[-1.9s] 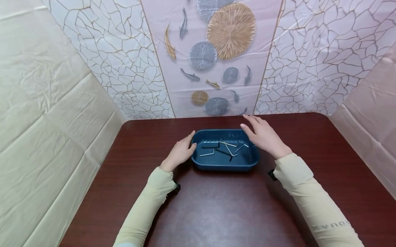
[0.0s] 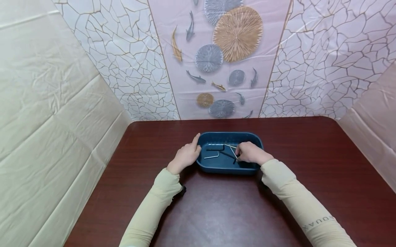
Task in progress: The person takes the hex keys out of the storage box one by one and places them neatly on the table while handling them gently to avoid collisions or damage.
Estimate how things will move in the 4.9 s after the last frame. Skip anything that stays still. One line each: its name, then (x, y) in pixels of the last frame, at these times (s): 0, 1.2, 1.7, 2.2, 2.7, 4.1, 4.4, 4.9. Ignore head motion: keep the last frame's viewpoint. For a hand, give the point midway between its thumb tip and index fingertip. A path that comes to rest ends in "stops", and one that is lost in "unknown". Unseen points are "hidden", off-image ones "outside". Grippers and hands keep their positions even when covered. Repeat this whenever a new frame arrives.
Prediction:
silver hex key: (234, 154) hidden hidden hidden (236, 152) (219, 169) (216, 178) (212, 191)
right hand: (239, 156) (243, 156) (241, 149) (239, 146) (238, 147) (220, 162) (215, 171) (212, 184)

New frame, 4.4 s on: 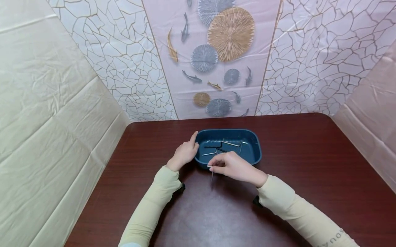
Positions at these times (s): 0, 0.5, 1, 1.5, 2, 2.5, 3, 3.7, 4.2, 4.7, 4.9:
silver hex key: (212, 174) (209, 187) (210, 190) stops
right hand: (212, 168) (209, 181) (209, 182) (210, 181) (211, 182) (210, 181) (212, 181) (220, 150) (225, 145) (231, 146) (232, 148)

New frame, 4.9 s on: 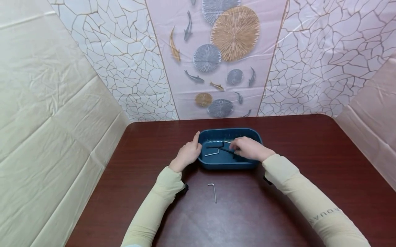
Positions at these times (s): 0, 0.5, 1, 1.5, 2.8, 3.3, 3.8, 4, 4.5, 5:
black hex key: (228, 151) (228, 151) (226, 151) (229, 151) (232, 141) (231, 143) (230, 154) (230, 165) (229, 179) (227, 185)
right hand: (235, 150) (234, 155) (234, 156) (233, 159) (234, 133) (232, 133) (230, 145) (230, 151) (227, 165) (226, 174)

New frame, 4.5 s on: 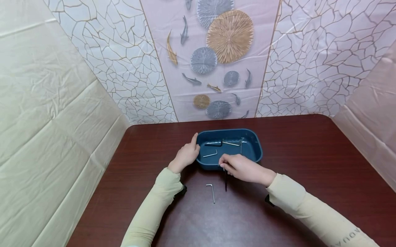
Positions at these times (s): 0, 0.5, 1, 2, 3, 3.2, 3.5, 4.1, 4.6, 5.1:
black hex key: (226, 178) (224, 185) (225, 190) stops
right hand: (224, 165) (223, 173) (222, 176) (222, 177) (222, 178) (222, 178) (222, 179) (224, 176) (231, 159) (231, 152)

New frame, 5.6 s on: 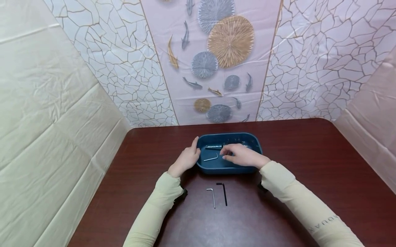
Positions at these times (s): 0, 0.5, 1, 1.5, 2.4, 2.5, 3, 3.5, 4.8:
silver hex key: (212, 158) (212, 158) (212, 159) (213, 159) (229, 165) (229, 165) (229, 165) hidden (231, 153)
right hand: (225, 156) (220, 154) (218, 155) (221, 156) (235, 156) (237, 157) (241, 161) (240, 161) (238, 145)

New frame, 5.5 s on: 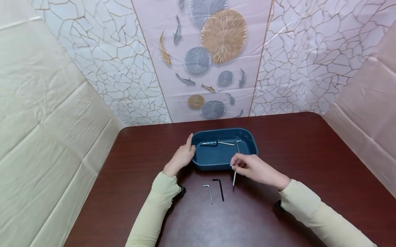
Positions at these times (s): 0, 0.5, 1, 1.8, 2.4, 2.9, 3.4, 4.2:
silver hex key: (235, 176) (233, 187) stops
right hand: (235, 167) (232, 178) (232, 178) (233, 179) (234, 180) (234, 176) (234, 145) (237, 143)

